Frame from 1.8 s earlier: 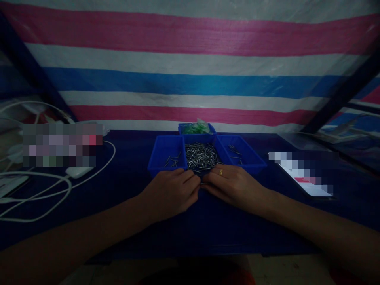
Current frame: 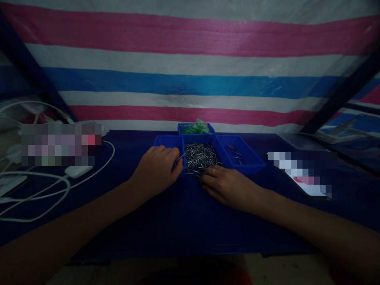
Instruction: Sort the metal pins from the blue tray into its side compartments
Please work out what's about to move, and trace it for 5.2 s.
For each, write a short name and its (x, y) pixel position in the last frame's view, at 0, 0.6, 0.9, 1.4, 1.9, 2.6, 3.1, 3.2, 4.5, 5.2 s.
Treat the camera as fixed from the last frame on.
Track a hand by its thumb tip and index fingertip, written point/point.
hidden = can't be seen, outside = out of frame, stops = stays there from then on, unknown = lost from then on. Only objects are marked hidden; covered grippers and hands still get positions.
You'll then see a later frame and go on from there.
left hand: (181, 160)/(175, 163) (197, 200)/(197, 196) (193, 196)/(192, 195) (193, 206)/(183, 210) (191, 207)/(183, 209) (189, 202)/(185, 207) (190, 202)/(186, 206) (190, 201)/(187, 205) (194, 191)/(188, 193) (196, 191)/(191, 191)
right hand: (206, 187)/(203, 185) (209, 186)/(207, 186) (209, 186)/(205, 185) (209, 186)/(207, 185) (210, 187)/(206, 185) (211, 187)/(206, 185) (210, 187)/(205, 185) (210, 186)/(207, 186) (206, 191)/(204, 191) (205, 191)/(207, 192)

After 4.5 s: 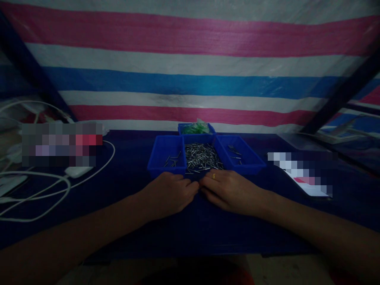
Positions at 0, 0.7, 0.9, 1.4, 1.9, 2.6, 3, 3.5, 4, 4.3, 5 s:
left hand: (194, 192)/(188, 193) (196, 191)/(192, 192) (196, 193)/(193, 193) (196, 195)/(192, 196) (197, 191)/(192, 193) (197, 189)/(193, 190) (198, 195)/(195, 194) (197, 197)/(196, 197) (196, 194)/(192, 195) (195, 192)/(191, 192) (200, 191)/(197, 188)

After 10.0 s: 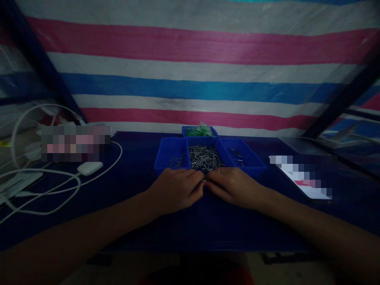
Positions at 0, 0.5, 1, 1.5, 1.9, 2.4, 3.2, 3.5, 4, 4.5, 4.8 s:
left hand: (201, 184)/(199, 183) (198, 189)/(195, 188) (196, 187)/(194, 186) (206, 191)/(203, 188) (201, 185)/(200, 181) (199, 183)/(196, 182) (184, 165)/(180, 168) (196, 179)/(192, 178) (193, 186)/(191, 184) (193, 185)/(191, 180) (192, 186)/(190, 185)
right hand: (208, 185)/(211, 187) (208, 186)/(209, 187) (209, 188)/(209, 188) (208, 191)/(209, 193) (207, 188)/(208, 191) (210, 179)/(208, 182) (207, 188)/(202, 181) (206, 195)/(199, 186) (206, 199)/(195, 187) (206, 199)/(196, 189) (207, 198)/(198, 190)

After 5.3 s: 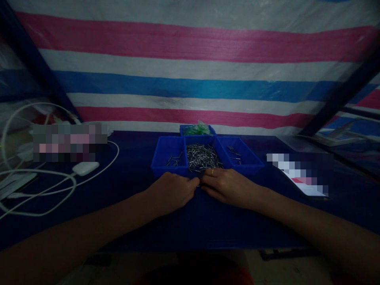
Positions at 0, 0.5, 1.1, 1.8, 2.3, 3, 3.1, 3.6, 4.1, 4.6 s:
silver metal pin: hidden hidden (198, 187) (200, 183) (201, 186) (200, 182) stops
left hand: (193, 189)/(191, 190) (194, 190)/(192, 191) (193, 189)/(190, 188) (199, 188)/(194, 186) (199, 189)/(195, 188) (201, 187)/(198, 185) (200, 186)/(198, 183) (196, 182)/(192, 182) (194, 185)/(191, 186) (195, 183)/(193, 182)
right hand: (205, 188)/(203, 187) (205, 189)/(205, 188) (206, 188)/(206, 187) (204, 187)/(204, 188) (204, 188)/(205, 189) (204, 188)/(205, 187) (203, 186)/(205, 187) (207, 180)/(205, 180) (205, 184)/(206, 185) (205, 184)/(207, 185)

